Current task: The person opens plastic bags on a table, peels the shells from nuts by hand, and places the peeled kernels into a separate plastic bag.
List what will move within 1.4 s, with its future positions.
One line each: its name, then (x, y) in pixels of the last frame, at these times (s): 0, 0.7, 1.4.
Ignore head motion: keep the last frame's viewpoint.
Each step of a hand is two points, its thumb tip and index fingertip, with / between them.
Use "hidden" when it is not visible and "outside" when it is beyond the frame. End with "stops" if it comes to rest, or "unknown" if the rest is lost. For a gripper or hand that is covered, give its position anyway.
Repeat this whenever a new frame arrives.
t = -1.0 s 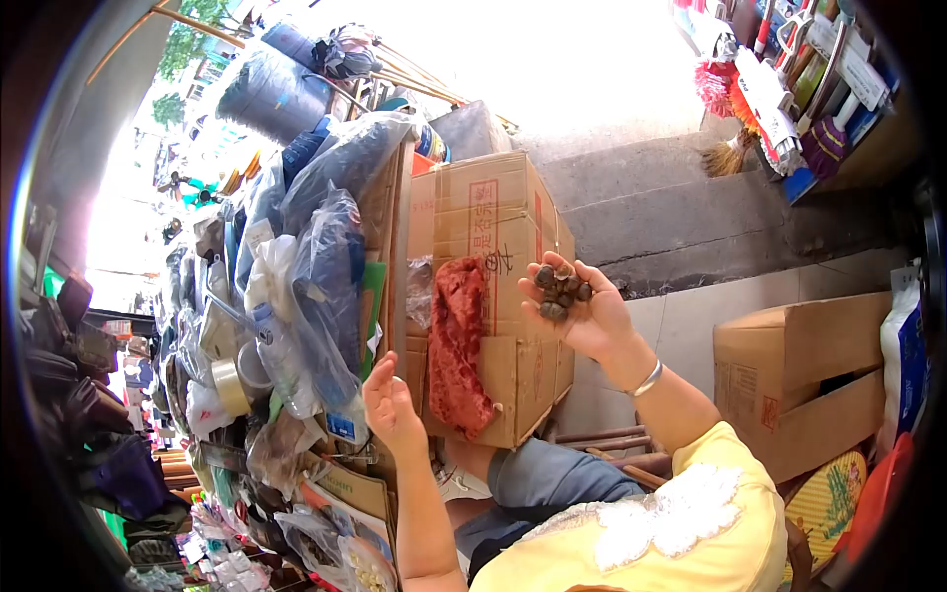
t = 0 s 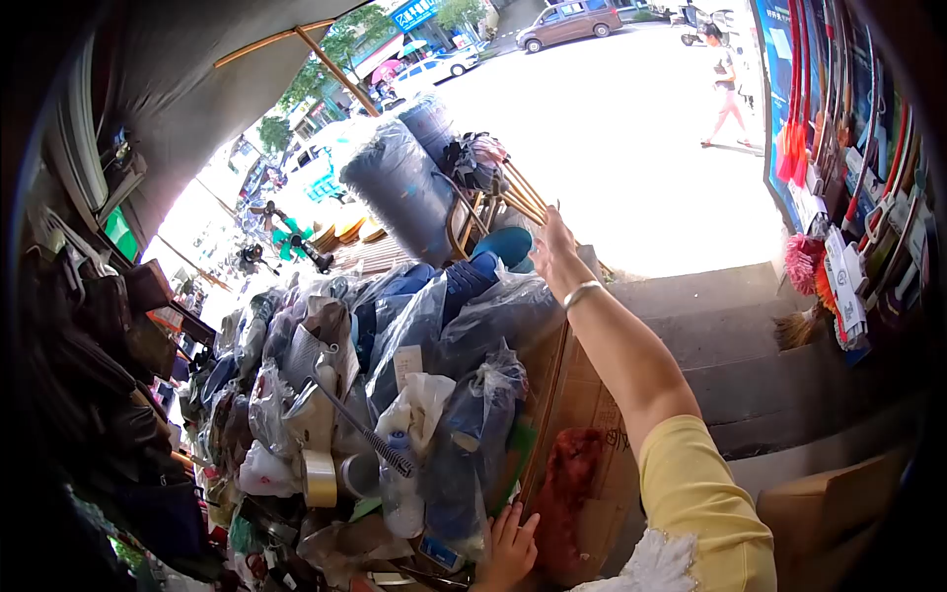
right hand: (550, 206)/(548, 221) (670, 394)/(664, 385) (556, 564)/(544, 553)

